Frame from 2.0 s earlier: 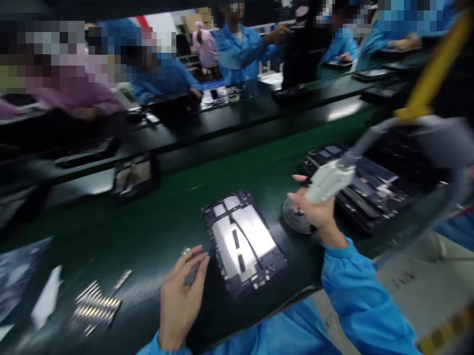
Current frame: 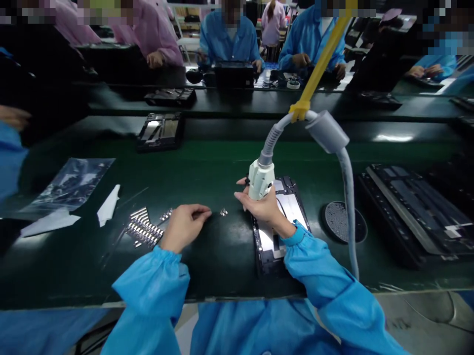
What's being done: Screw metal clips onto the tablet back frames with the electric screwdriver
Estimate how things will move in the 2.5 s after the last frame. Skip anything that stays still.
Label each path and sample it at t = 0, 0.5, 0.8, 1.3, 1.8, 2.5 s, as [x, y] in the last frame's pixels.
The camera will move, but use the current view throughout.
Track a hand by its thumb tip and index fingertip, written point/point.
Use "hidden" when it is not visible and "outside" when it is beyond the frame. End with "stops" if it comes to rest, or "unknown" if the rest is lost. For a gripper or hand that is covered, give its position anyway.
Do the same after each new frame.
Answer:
white electric screwdriver: [261, 179] [421, 192] [399, 204] [382, 199] [368, 197] [290, 163]
small metal clip piece: [224, 212] [236, 213] [243, 217] hidden hidden hidden
left hand: [214, 211]/[213, 211] [243, 218]/[231, 215] [249, 221]/[235, 217] unknown
right hand: [235, 193]/[238, 187] [356, 198]/[361, 193] [354, 201]/[358, 200] [345, 199]/[349, 193] [341, 199]/[345, 191] [263, 175]/[265, 166]

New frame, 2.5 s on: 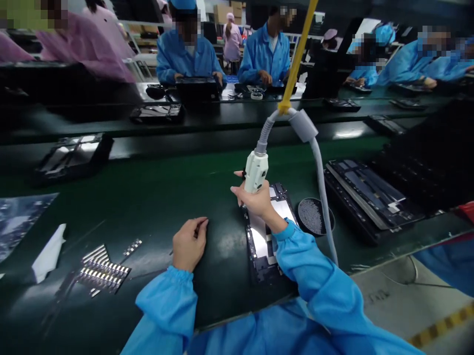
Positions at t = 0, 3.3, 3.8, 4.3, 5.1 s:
white electric screwdriver: [256, 172] hidden hidden [356, 186] [336, 183]
black tablet back frame: [368, 193] [358, 149] hidden hidden [264, 230]
left hand: [205, 222]/[207, 220] [365, 155]/[371, 144] unknown

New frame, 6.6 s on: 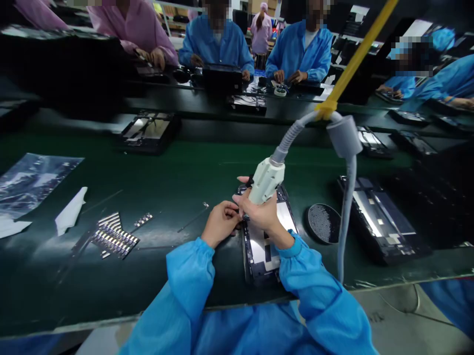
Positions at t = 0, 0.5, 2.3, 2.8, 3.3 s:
white electric screwdriver: [266, 181] [260, 182] [345, 197] [379, 201] [269, 172]
right hand: [234, 197]/[237, 186] [230, 198]/[233, 188] [321, 201]/[324, 200] [325, 201]/[330, 186] [243, 186]/[246, 181]

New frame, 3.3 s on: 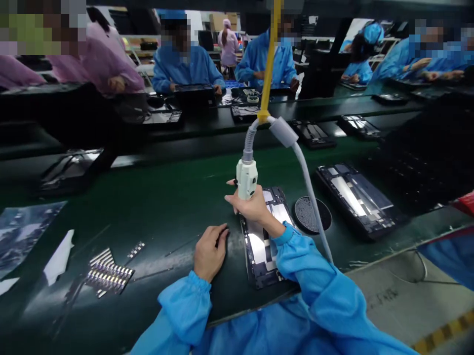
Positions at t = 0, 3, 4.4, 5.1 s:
white electric screwdriver: [247, 178] [259, 184] [327, 186] [263, 178]
black tablet back frame: [313, 133] [270, 148] [258, 230] [258, 230]
left hand: [225, 231]/[228, 227] [245, 164]/[252, 153] [228, 252]/[236, 238] [231, 216]/[231, 219]
right hand: [224, 196]/[227, 191] [261, 201]/[259, 196] [304, 193]/[307, 189] [246, 193]/[236, 184]

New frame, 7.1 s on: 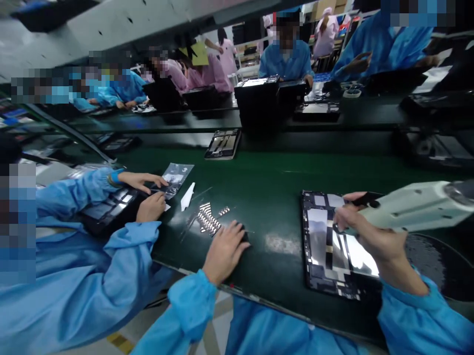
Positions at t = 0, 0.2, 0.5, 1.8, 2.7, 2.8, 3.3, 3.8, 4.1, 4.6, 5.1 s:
white electric screwdriver: [415, 208] [439, 218] outside outside outside [470, 194] [371, 187] [364, 187] [359, 188] [406, 187] [421, 216]
black tablet back frame: [342, 245] [342, 245] [342, 245] [342, 245] [342, 245] [342, 245] [342, 245] [342, 245] [342, 245] [347, 249] [281, 163]
short strip of metal clips: [224, 211] [223, 209] [242, 211] [266, 209] stops
left hand: [244, 238]/[244, 228] [222, 213]/[219, 212] [241, 215]/[233, 213] [293, 230]/[287, 224] [320, 242]/[320, 239] [319, 240]/[321, 237] [281, 219]/[285, 216] [277, 218]/[286, 218] [277, 219]/[286, 217] [369, 310]/[373, 290] [280, 177]/[279, 170]
right hand: [336, 207]/[345, 198] [357, 216]/[366, 207] [392, 218]/[404, 206] [451, 204]/[456, 200] [435, 197]/[449, 190] [388, 193]/[397, 184] [335, 191]/[339, 185] [326, 191]/[331, 185] [322, 194]/[326, 189] [345, 190]/[350, 182] [369, 213]/[373, 202]

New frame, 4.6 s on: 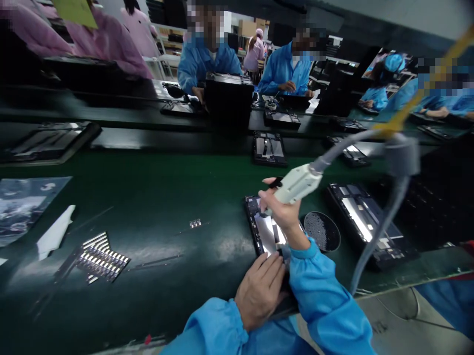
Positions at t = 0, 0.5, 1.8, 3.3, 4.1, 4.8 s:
white electric screwdriver: [297, 184] [308, 204] [314, 195] [349, 197] [273, 189] [261, 193]
black tablet back frame: [273, 242] [213, 169] [142, 146] stops
black tablet back frame: [269, 149] [269, 149] [270, 183] [272, 241] stops
left hand: [289, 291]/[290, 271] [208, 186]/[208, 178] [245, 200]/[259, 183] [234, 240]/[225, 239] [251, 222]/[244, 224] [251, 223]/[245, 221]
right hand: [261, 193]/[265, 184] [280, 209]/[283, 199] [301, 209]/[307, 207] [328, 198]/[332, 194] [244, 202]/[249, 190] [235, 206]/[240, 199]

